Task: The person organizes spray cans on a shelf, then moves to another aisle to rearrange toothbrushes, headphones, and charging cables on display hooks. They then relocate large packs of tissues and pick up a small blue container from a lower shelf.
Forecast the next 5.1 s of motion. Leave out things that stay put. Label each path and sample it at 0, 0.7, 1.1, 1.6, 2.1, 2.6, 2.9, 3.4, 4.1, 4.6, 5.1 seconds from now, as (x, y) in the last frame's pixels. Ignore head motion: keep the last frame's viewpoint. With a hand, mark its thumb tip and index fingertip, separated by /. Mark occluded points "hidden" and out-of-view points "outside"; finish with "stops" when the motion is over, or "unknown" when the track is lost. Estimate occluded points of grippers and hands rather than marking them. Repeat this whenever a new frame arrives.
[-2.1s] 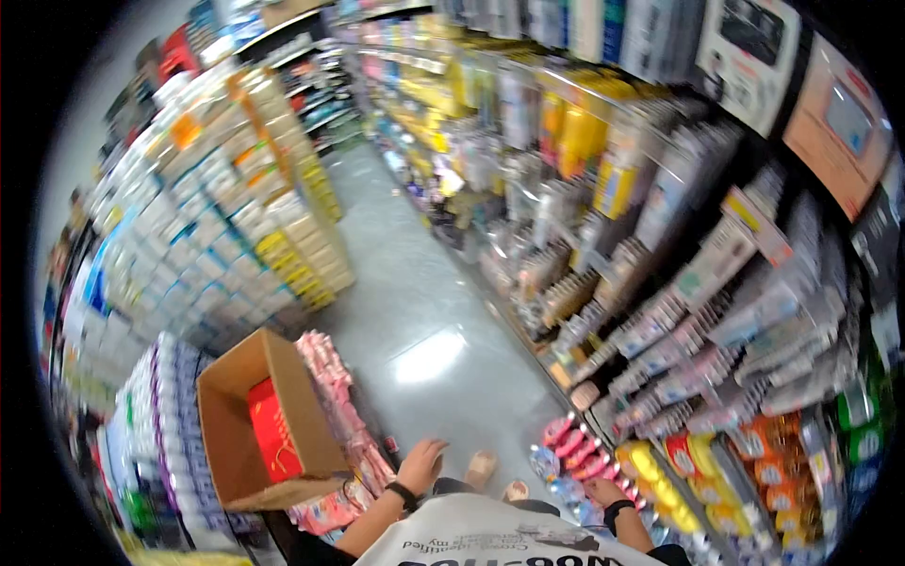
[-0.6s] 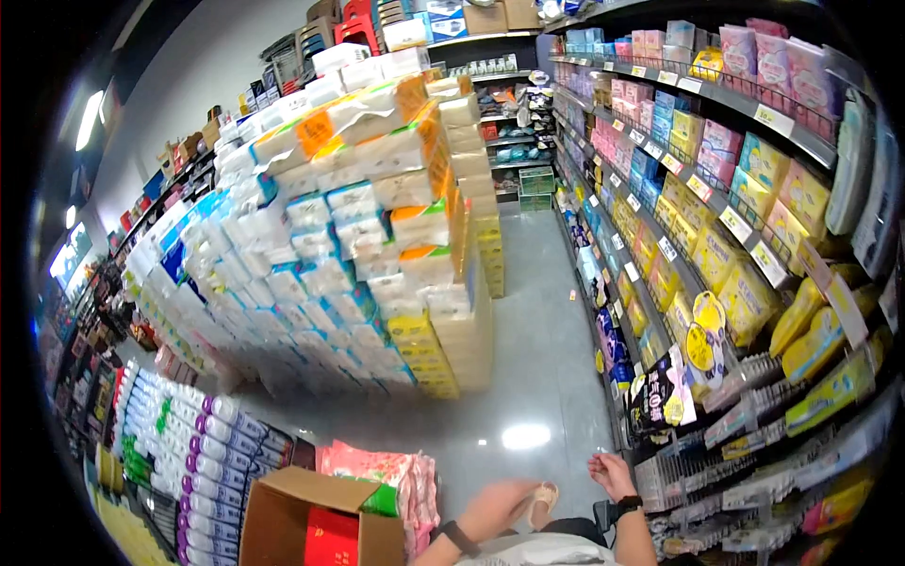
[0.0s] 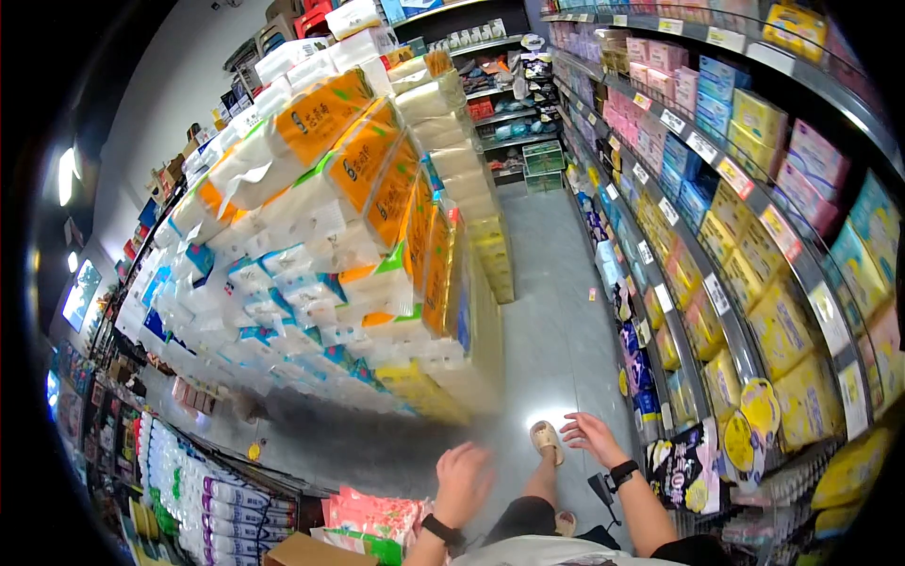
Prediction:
left hand: (492, 474)/(489, 453) (400, 239)/(341, 246) (348, 224)/(313, 243) (333, 178)/(280, 198) (320, 189)/(277, 198) (354, 261)/(306, 281) (408, 265)/(368, 276) (403, 263)/(374, 272) (399, 253)/(375, 259) (461, 170)/(450, 158) (446, 109)/(427, 100)
right hand: (579, 416)/(566, 417) (470, 182)/(464, 178) (429, 111)/(419, 101) (383, 105)/(360, 80) (380, 103)/(370, 81) (403, 135)/(385, 122) (423, 164)/(400, 157) (421, 170)/(401, 161) (428, 154)/(417, 145) (472, 93)/(469, 89) (473, 59)/(471, 58)

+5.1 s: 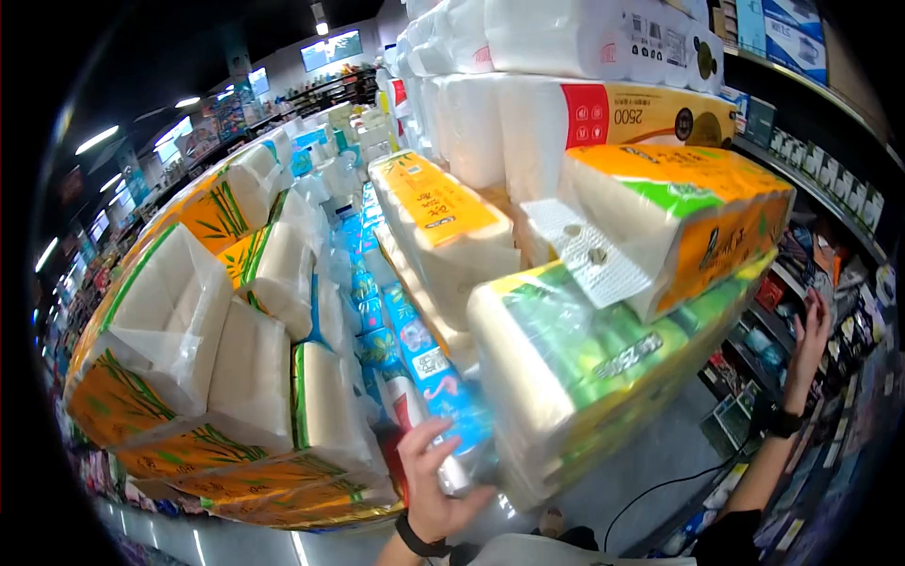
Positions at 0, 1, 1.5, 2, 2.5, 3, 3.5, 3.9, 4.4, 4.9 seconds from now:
orange bamboo-print tissue pack: (672, 219) (678, 238) (636, 286) (540, 280) (491, 220) (497, 231) (500, 217) (500, 217) (500, 217) hidden
left hand: (494, 485)/(455, 440) (583, 343)/(543, 236) (445, 305)/(403, 244) (219, 187)/(256, 160) (360, 158)/(362, 166) (376, 243)/(375, 210) (395, 308)/(377, 266) (635, 544)/(655, 536) (746, 512)/(756, 511) (794, 424)/(802, 421)
right hand: (815, 307)/(816, 290) (815, 275)/(810, 262) (835, 409)/(851, 380) (786, 485)/(837, 454) (559, 410)/(533, 350) (572, 466)/(567, 412) (638, 505)/(650, 475) (649, 515)/(658, 496) (778, 490)/(781, 488) (796, 444)/(799, 443)

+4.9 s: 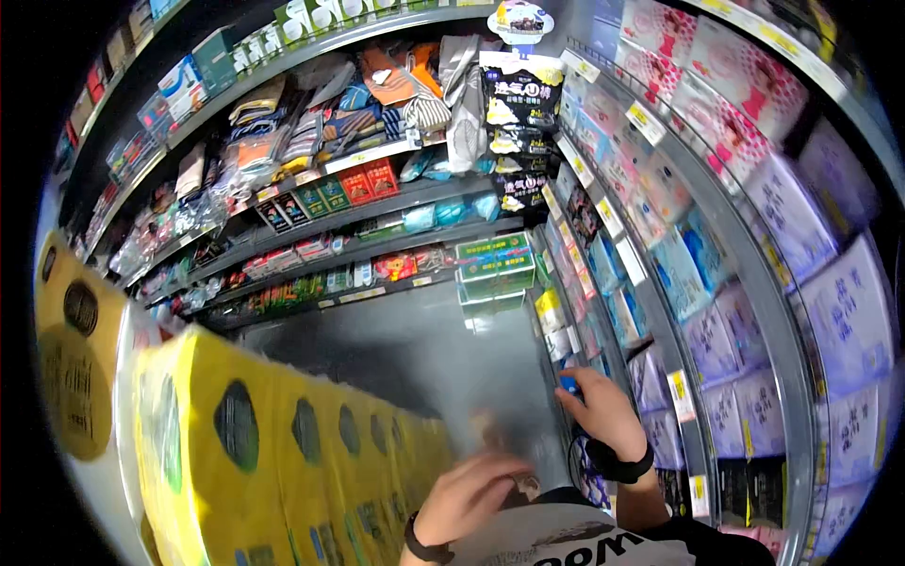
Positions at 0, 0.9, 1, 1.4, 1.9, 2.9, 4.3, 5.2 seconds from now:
left hand: (510, 484)/(522, 464) (454, 171)/(460, 172) (449, 170)/(453, 171) (418, 188)/(420, 187) (416, 215)/(419, 214) (427, 221)/(431, 221) (431, 170)/(420, 167) (429, 175)/(419, 168)
right hand: (561, 391)/(567, 373) (488, 209)/(493, 205) (477, 212)/(480, 209) (424, 178)/(432, 176) (423, 167)/(426, 157) (420, 168)/(418, 157) (460, 147)/(462, 145) (453, 180)/(454, 145)

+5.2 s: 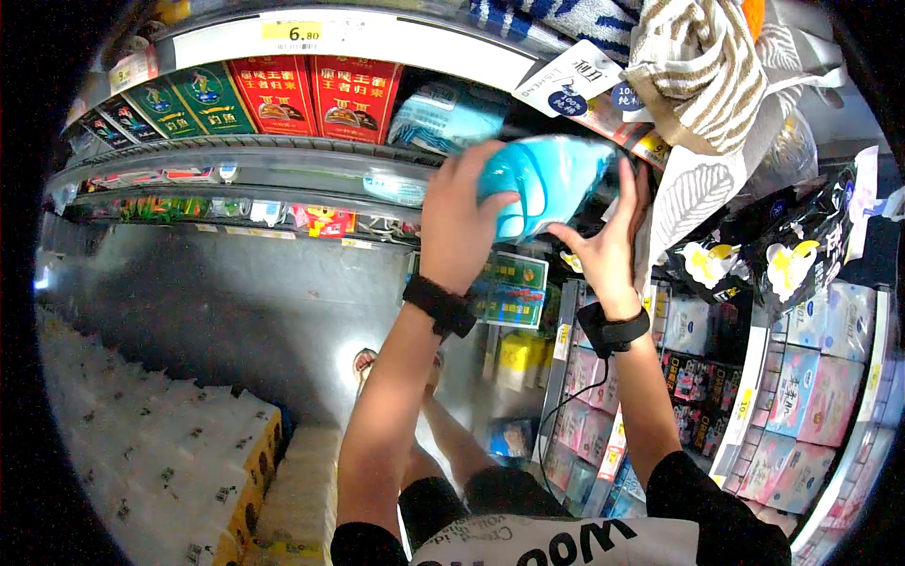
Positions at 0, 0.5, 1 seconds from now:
blue plastic-wrapped pack: (544, 184) (525, 167) (563, 166)
left hand: (510, 195)/(493, 148) (496, 166)/(459, 133) (480, 166)/(472, 126)
right hand: (552, 228)/(624, 160) (560, 208)/(637, 157) (580, 193)/(623, 175)

